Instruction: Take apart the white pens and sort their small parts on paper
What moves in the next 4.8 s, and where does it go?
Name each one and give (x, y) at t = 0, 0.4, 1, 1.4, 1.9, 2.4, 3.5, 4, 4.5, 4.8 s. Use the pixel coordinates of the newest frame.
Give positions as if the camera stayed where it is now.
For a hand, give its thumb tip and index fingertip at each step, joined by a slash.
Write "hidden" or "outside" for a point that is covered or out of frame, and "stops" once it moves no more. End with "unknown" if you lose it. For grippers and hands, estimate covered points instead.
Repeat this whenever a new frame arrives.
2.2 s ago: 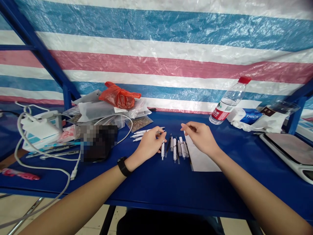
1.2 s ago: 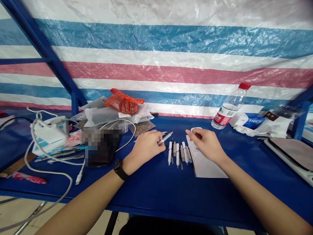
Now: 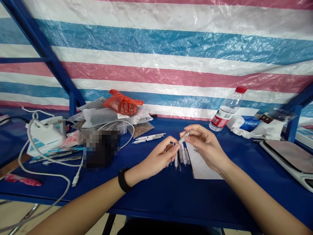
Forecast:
white retractable pen: (179, 142) (179, 144) (173, 151) (171, 150) (167, 145) (168, 145) (158, 143) (158, 151) stops
white retractable pen: (149, 137) (149, 137) (149, 137) (149, 137) (149, 137) (149, 137) (149, 137) (156, 137) stops
gray pen grip with metal tip: hidden hidden (195, 132) (197, 133) (206, 139) (211, 132) (162, 154) stops
thin black ink refill: hidden hidden (185, 141) (182, 142) (177, 138) (177, 137) (165, 136) (158, 162) stops
left hand: (181, 144)/(177, 151) (183, 144)/(178, 150) (183, 146)/(184, 154) (182, 145)/(182, 153) (176, 140)/(176, 150) (175, 140)/(176, 148) (165, 143)/(162, 149) (160, 139)/(160, 143) (145, 139)/(147, 140) (146, 142)/(147, 141)
right hand: (184, 138)/(185, 131) (187, 139)/(185, 119) (194, 132)/(195, 116) (195, 131)/(195, 124) (199, 143)/(201, 141) (200, 136)/(203, 133) (170, 128)/(169, 128) (172, 133)/(170, 134) (194, 126)/(194, 128) (188, 128)/(191, 134)

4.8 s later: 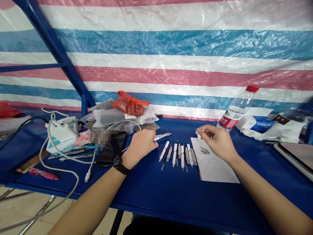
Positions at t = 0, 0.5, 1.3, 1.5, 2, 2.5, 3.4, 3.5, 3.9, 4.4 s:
white retractable pen: (160, 136) (188, 146) (186, 141) (185, 144) (183, 153) (181, 152) (171, 146) (162, 149) (158, 149) (158, 149)
gray pen grip with metal tip: hidden hidden hidden hidden hidden (196, 136) (204, 130) (203, 131) (211, 138) (213, 131)
thin black ink refill: hidden hidden hidden hidden hidden hidden (184, 138) (175, 131) (168, 129) (170, 129)
left hand: (152, 141)/(153, 141) (186, 147)/(186, 157) (187, 144)/(181, 151) (188, 145)/(184, 154) (191, 147)/(184, 152) (187, 147)/(185, 152) (179, 141)/(180, 147) (170, 135)/(172, 140) (164, 132)/(166, 136) (165, 132)/(166, 136)
right hand: (195, 129)/(198, 135) (190, 129)/(200, 146) (190, 136)/(187, 126) (189, 136)/(187, 127) (190, 139)/(187, 122) (197, 138)/(195, 119) (198, 128)/(202, 126) (198, 128)/(203, 126) (203, 146)/(203, 142) (202, 136)/(206, 133)

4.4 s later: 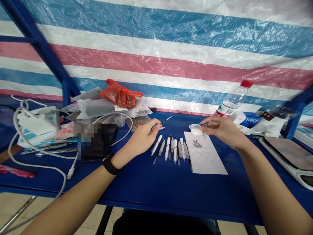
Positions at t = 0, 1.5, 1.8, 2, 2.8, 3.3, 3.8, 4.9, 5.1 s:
white retractable pen: (160, 129) (160, 129) (160, 129) (160, 129) (151, 130) (151, 125) (181, 140) (172, 144) (173, 144)
thin black ink refill: (163, 122) (157, 124) (150, 135) (144, 151) stops
left hand: (158, 126)/(159, 130) (155, 132)/(155, 134) (148, 128)/(150, 132) (151, 131)/(153, 132) (145, 129)/(149, 129) (147, 130)/(149, 131) (179, 144)/(175, 152) (180, 137)/(177, 145) (182, 139)/(179, 145)
right hand: (196, 130)/(199, 127) (159, 114)/(165, 114) (154, 123)/(158, 124) (156, 124)/(159, 127) (196, 117)/(199, 122) (187, 121)/(193, 131) (183, 121)/(194, 141) (184, 130)/(183, 118) (183, 130)/(183, 119)

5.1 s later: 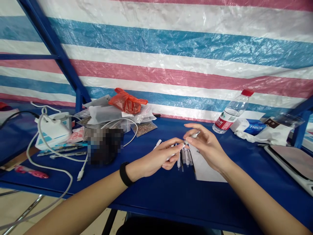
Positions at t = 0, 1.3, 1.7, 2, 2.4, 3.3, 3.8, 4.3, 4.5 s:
white retractable pen: (177, 149) (172, 149) (172, 142) (173, 143) (152, 131) (139, 142) (137, 143) (149, 147) (149, 147)
gray pen grip with metal tip: hidden (200, 131) (205, 141) (207, 138) (183, 139) hidden hidden hidden hidden
thin black ink refill: hidden (186, 140) (182, 133) (183, 134) (165, 122) (152, 130) (157, 133) (157, 140) hidden
left hand: (185, 145)/(183, 151) (183, 144)/(185, 152) (179, 138)/(181, 145) (180, 139)/(181, 146) (161, 128)/(163, 127) (154, 136)/(153, 137) (152, 137)/(149, 141) (151, 135)/(151, 137) (152, 135)/(152, 138)
right hand: (186, 137)/(186, 126) (195, 131)/(197, 128) (200, 147)/(202, 146) (199, 143)/(201, 141) (176, 136)/(181, 134) (154, 127)/(155, 128) (162, 125)/(164, 124) (159, 128)/(161, 129) (166, 119)/(168, 122)

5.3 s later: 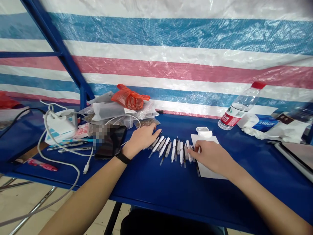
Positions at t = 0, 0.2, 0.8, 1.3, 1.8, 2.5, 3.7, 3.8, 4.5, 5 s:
white pen barrel: (189, 150) (189, 150) (188, 146) (188, 145) (187, 138) (179, 151) (183, 155) (182, 151) (173, 154) (173, 156)
thin black ink refill: hidden hidden hidden hidden (180, 160) (162, 126) (178, 135) (171, 126) (175, 126) (177, 128)
gray pen grip with metal tip: hidden hidden (192, 148) (192, 148) (190, 144) (185, 157) (192, 150) (208, 136) (213, 139) (212, 139)
left hand: (159, 129)/(155, 132) (159, 129)/(155, 132) (159, 129)/(155, 132) (158, 127)/(155, 130) (189, 143)/(181, 142) (156, 111)/(152, 118) (188, 144)/(185, 145) (182, 136)/(178, 132) (183, 134)/(178, 130) (184, 137)/(180, 132)
right hand: (188, 148)/(196, 156) (189, 149)/(195, 155) (188, 151)/(192, 158) (188, 153)/(194, 157) (179, 144)/(179, 150) (172, 155)/(181, 163) (177, 148)/(183, 159) (192, 135)/(190, 145) (206, 142)/(204, 145) (202, 143)/(205, 146)

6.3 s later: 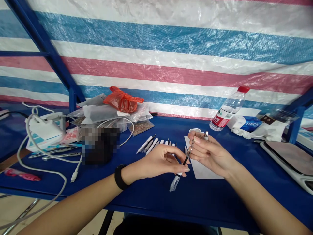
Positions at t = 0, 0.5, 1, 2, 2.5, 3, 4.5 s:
white pen barrel: (176, 180) (176, 176) (169, 176) (167, 165) (167, 151) (173, 149) (176, 149)
thin black ink refill: (186, 158) (184, 151) (186, 153) (183, 149) hidden hidden hidden
gray pen grip with metal tip: (206, 136) (202, 138) (206, 136) (198, 138) (185, 145) (187, 148) (184, 149)
left hand: (193, 173)/(188, 167) (191, 165)/(187, 159) (189, 167)/(188, 161) (185, 158)/(182, 145) (180, 151)/(179, 146) (179, 148)/(182, 144) (175, 149)/(179, 149)
right hand: (192, 137)/(189, 140) (187, 140)/(186, 144) (205, 120)/(201, 138) (188, 140)/(188, 140) (179, 150)/(180, 147) (183, 139)/(187, 158) (179, 140)/(190, 163)

